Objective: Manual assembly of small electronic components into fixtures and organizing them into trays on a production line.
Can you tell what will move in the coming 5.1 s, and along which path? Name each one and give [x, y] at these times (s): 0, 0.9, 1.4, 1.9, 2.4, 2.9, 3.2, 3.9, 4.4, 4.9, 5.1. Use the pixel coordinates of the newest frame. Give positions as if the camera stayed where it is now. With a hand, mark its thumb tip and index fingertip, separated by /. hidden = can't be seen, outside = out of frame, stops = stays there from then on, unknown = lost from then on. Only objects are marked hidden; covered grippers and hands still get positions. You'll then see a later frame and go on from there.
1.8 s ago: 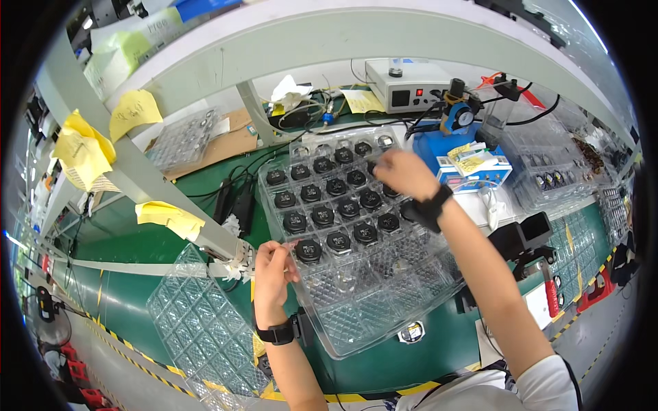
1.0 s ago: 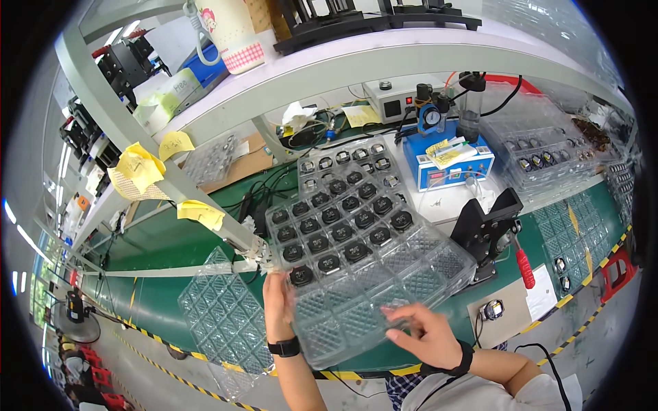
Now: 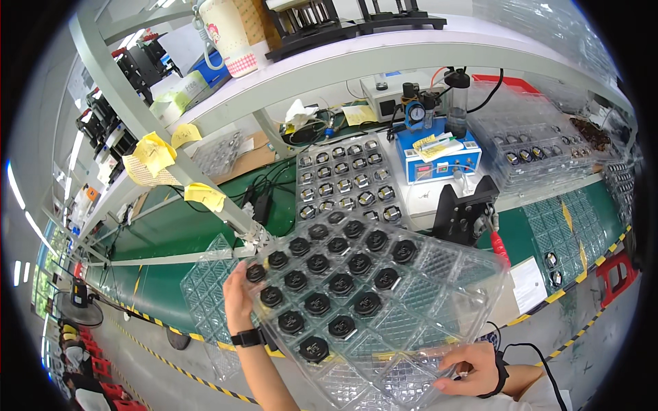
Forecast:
clear tray of black watch covers: [370, 306] [320, 272] [326, 241] [326, 218] [330, 205] [333, 200] [332, 204] [322, 199] [330, 208] stops
metal tweezers: hidden hidden [403, 255] [356, 265] [359, 243] [362, 238] [359, 232] [355, 201] [362, 226] [418, 268] [431, 280]
left hand: [243, 266]/[250, 261] [254, 367]/[240, 363] [344, 324]/[321, 327] [382, 298]/[359, 290] [379, 281]/[367, 269] [330, 266]/[331, 265] [331, 267]/[334, 270] [332, 268]/[334, 271] [331, 271]/[333, 273] [325, 274]/[331, 269] [320, 288]/[319, 282]
right hand: [435, 385]/[445, 367] [408, 214]/[397, 215] [395, 253]/[382, 252] [357, 274]/[354, 261] [361, 256]/[361, 245] [364, 245]/[369, 238] [361, 239]/[367, 232] [353, 214]/[362, 205] [363, 238]/[369, 229] [410, 272]/[406, 250] [422, 285]/[418, 261]

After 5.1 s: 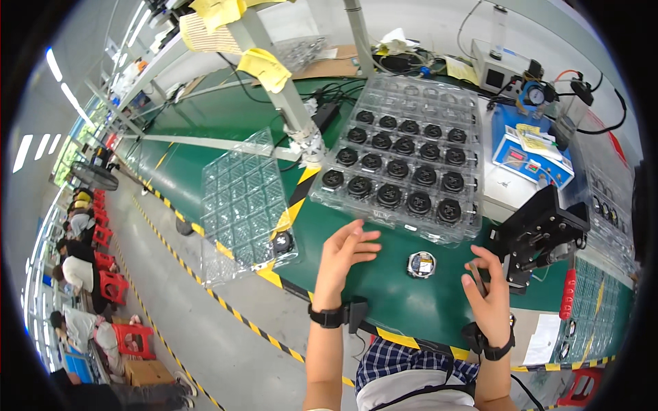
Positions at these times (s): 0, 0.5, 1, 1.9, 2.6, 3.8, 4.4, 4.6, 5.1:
clear tray of black watch covers: [406, 152] [406, 152] [406, 152] [406, 152] [406, 152] [408, 209] [296, 310] [279, 286] [249, 228]
clear tray with a single black cover: [245, 208] [242, 203] [237, 246] [406, 146] [397, 153] [405, 222] [295, 300] [278, 279] [253, 227]
metal tweezers: [478, 278] [462, 314] [470, 325] [482, 347] [491, 282] hidden [382, 316] [403, 288] [449, 214]
left hand: [355, 229]/[356, 221] [299, 256]/[279, 219] [303, 359]/[262, 318] [440, 230]/[444, 177] [324, 184]/[321, 174] [283, 239]/[311, 214] [238, 324]/[244, 301] [232, 323]/[231, 305] [210, 276]/[223, 265]
right hand: [466, 280]/[476, 251] [455, 314]/[460, 286] [460, 326]/[466, 299] [472, 351]/[475, 330] [482, 288]/[483, 264] [488, 343]/[485, 284] [374, 340]/[371, 304] [366, 306]/[365, 288] [435, 227]/[434, 214]

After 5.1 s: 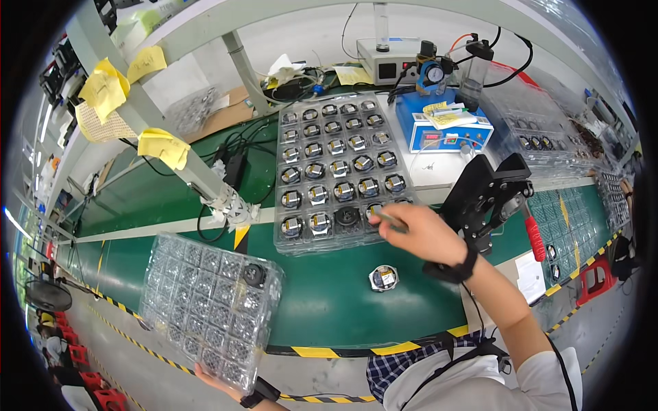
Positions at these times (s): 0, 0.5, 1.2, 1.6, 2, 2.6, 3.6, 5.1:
clear tray of black watch covers: [209, 308] [224, 305] stops
clear tray of silver watch cases: [340, 170] [343, 169] [329, 144] [333, 152] [335, 166] [334, 166] [355, 151] [345, 138]
metal tweezers: [391, 221] [363, 222] [382, 173] [382, 189] [368, 235] [356, 242] hidden hidden
left hand: [195, 366]/[201, 350] [264, 366]/[270, 352] [412, 346]/[407, 332] stops
right hand: [383, 239]/[376, 227] [361, 230]/[368, 222] [374, 186]/[387, 180] [376, 197]/[385, 191] [371, 229]/[364, 223] [369, 233]/[354, 228] [380, 167]/[372, 153] [386, 168]/[372, 153]

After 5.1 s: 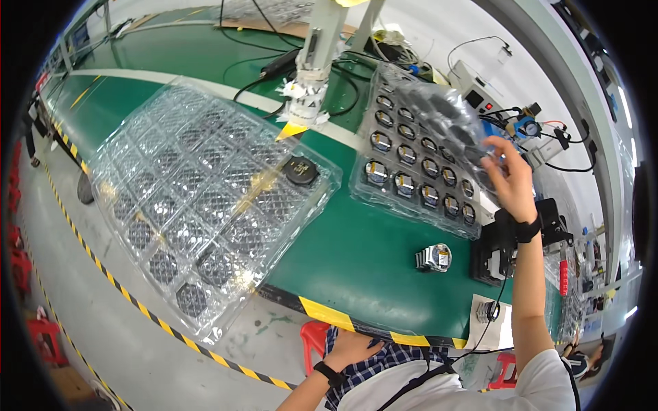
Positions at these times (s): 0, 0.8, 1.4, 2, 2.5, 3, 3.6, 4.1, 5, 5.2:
clear tray of black watch covers: [206, 200] [206, 200] [206, 200] [206, 200] [206, 200] [195, 196] [307, 284] [430, 258] [479, 152] [458, 150]
clear tray with a single black cover: [211, 195] [211, 195] [211, 195] [211, 195] [211, 195] [198, 189] [316, 271] [442, 243] [486, 151] [465, 150]
clear tray of silver watch cases: [442, 118] [474, 109] [420, 135] [417, 142] [409, 131] [409, 131] [409, 131] [409, 131] hidden hidden
metal tweezers: hidden hidden [437, 210] [437, 194] [437, 179] [316, 158] [504, 309] [509, 275] [511, 241] [487, 222]
left hand: [379, 344]/[379, 325] [386, 342]/[383, 325] [381, 342]/[381, 324] [377, 347]/[378, 329] [298, 367]/[306, 359] [184, 311]/[161, 290] outside/[228, 393] outside [376, 197]/[349, 157] [354, 165]/[332, 141]
right hand: [487, 162]/[487, 143] [511, 129]/[508, 111] [439, 212]/[433, 193] [423, 218]/[416, 194] [416, 187]/[412, 161] [298, 171]/[314, 185] [447, 330]/[441, 317] [505, 362]/[502, 349] [483, 245]/[469, 250] [465, 217]/[450, 226]

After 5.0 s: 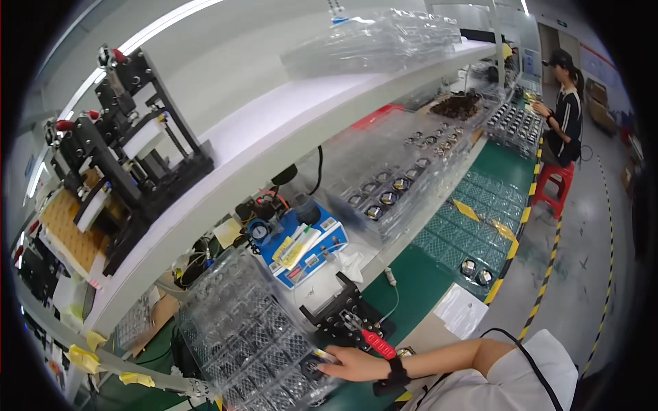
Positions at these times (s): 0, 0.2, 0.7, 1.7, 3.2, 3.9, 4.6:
metal tweezers: [325, 356] [316, 341] [324, 357] [345, 387] [360, 381] stops
red-handled press lever: [378, 344] [378, 344] [378, 344] [378, 344] [316, 286] stops
left hand: outside/[234, 408] [239, 407]/[227, 398] [237, 409]/[228, 404] [280, 399]/[258, 391] [312, 283]/[294, 270] [411, 367]/[391, 356] [376, 350]/[352, 345]
right hand: [321, 369]/[332, 363] [308, 350]/[318, 349] [324, 372]/[326, 349] [367, 388]/[355, 384] [377, 347]/[363, 325] [369, 350]/[362, 328] [428, 221]/[420, 213]

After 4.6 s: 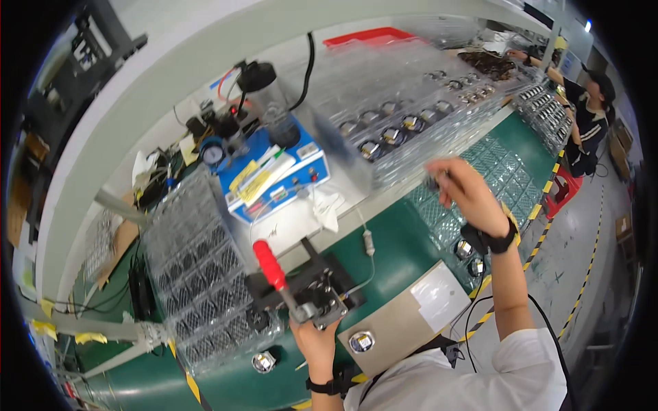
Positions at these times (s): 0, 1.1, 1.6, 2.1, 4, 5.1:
red-handled press lever: [269, 264] [260, 250] [337, 342] [345, 354] stops
left hand: [340, 317]/[314, 306] [345, 370]/[330, 358] [368, 395]/[367, 387] unknown
right hand: [443, 184]/[435, 170] [231, 274]/[249, 266] [316, 365]/[331, 355] unknown

